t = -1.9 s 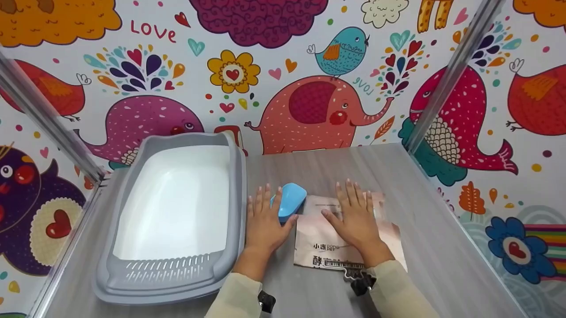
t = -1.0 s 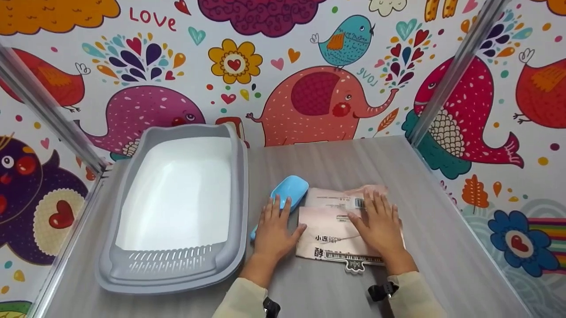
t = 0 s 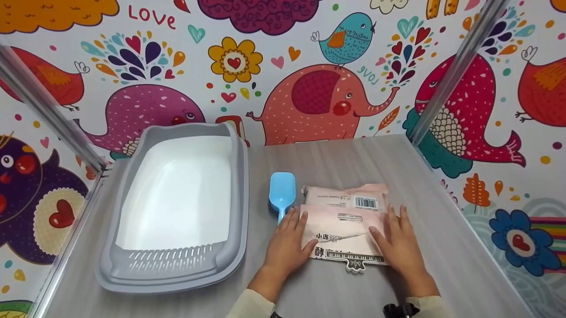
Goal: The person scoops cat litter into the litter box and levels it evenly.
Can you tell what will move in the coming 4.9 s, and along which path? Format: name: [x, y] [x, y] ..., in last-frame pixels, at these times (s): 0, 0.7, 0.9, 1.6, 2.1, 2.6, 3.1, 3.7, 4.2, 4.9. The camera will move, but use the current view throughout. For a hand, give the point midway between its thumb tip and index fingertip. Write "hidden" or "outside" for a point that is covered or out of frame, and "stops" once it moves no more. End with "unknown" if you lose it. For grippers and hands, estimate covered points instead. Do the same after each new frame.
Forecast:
pink cat litter bag: [348, 223] [348, 223] [348, 223] [352, 224] [352, 222] [352, 221] [351, 222] [345, 203] [343, 194] [343, 194]
piano-key patterned bag clip: [355, 259] [355, 259] [355, 259] [353, 260] [352, 256] [351, 253] [350, 251] [342, 233] [340, 224] [341, 224]
left hand: [310, 230] [305, 234] [304, 233] [303, 240] [303, 238] [319, 235] [315, 240] [311, 223] [310, 215] [310, 214]
right hand: [382, 220] [351, 248] [347, 254] [347, 258] [348, 258] [347, 255] [346, 252] [341, 232] [339, 224] [341, 225]

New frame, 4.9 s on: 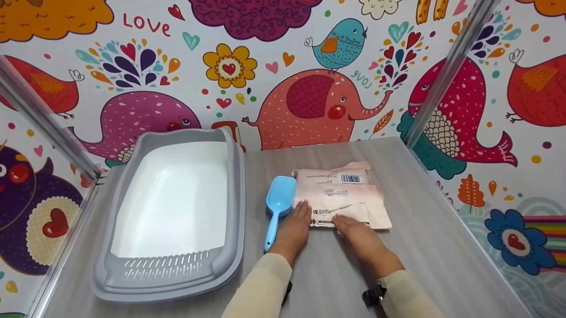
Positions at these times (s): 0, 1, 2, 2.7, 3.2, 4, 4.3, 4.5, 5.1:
piano-key patterned bag clip: [338, 227] [341, 233] [337, 249] [337, 251] [338, 251] [337, 250] [337, 249] [336, 250] [332, 264]
right hand: [338, 229] [339, 236] [331, 254] [330, 253] [337, 238] [334, 257] [333, 256] [333, 253] [329, 266]

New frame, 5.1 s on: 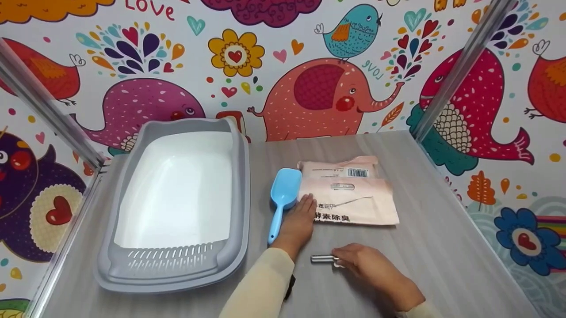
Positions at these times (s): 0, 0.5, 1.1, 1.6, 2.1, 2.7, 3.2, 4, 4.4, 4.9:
piano-key patterned bag clip: [337, 260] [325, 278] stops
right hand: [334, 261] [321, 280] [318, 292] [319, 295] [327, 268] [358, 217] [376, 203] [395, 205] [390, 210] [389, 211]

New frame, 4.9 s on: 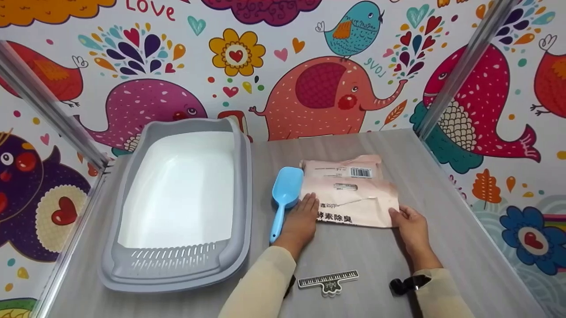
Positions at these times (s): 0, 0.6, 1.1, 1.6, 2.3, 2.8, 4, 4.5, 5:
blue plastic scoop: [285, 197] [281, 199] [271, 198] [278, 197] [283, 198] stops
pink cat litter bag: [348, 193] [350, 192] [349, 193] [349, 195] [349, 201] [348, 213] [347, 216] [343, 212] [342, 208]
left hand: [315, 211] [311, 211] [302, 202] [306, 214] [307, 230] [307, 240] [313, 237] [310, 228] [311, 224]
right hand: [392, 210] [393, 211] [393, 212] [396, 215] [397, 237] [396, 255] [375, 251] [365, 244] [353, 237]

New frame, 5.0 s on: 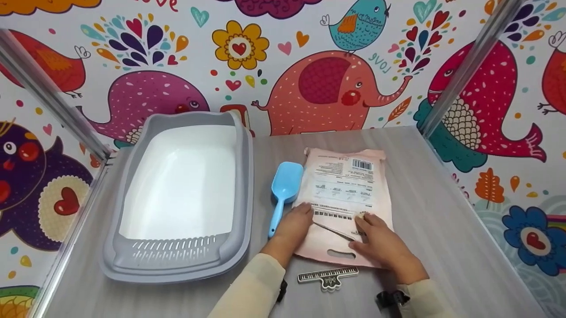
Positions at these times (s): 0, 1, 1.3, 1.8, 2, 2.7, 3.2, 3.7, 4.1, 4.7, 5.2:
left hand: [312, 220] [308, 219] [319, 224] [322, 230] [322, 230] [328, 231] [327, 230] [326, 231] [325, 230] [330, 234] [323, 234]
right hand: [353, 233] [346, 232] [346, 231] [346, 233] [347, 234] [352, 230] [351, 230] [358, 216] [366, 204] [363, 207] [356, 207]

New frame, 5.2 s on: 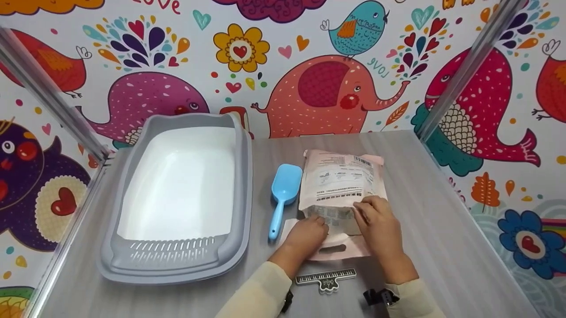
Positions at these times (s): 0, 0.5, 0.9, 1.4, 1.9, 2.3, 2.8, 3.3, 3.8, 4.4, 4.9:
blue plastic scoop: [283, 194] [283, 194] [283, 194] [283, 193] [282, 194] [281, 195] [282, 201] [283, 205] [284, 218] [288, 232] [299, 226]
left hand: [321, 236] [317, 229] [295, 206] [280, 209] [278, 211] [278, 212] [278, 220] [278, 228] [277, 241] [278, 254] [290, 242]
right hand: [355, 209] [352, 211] [351, 211] [352, 213] [352, 213] [352, 214] [350, 213] [340, 209] stops

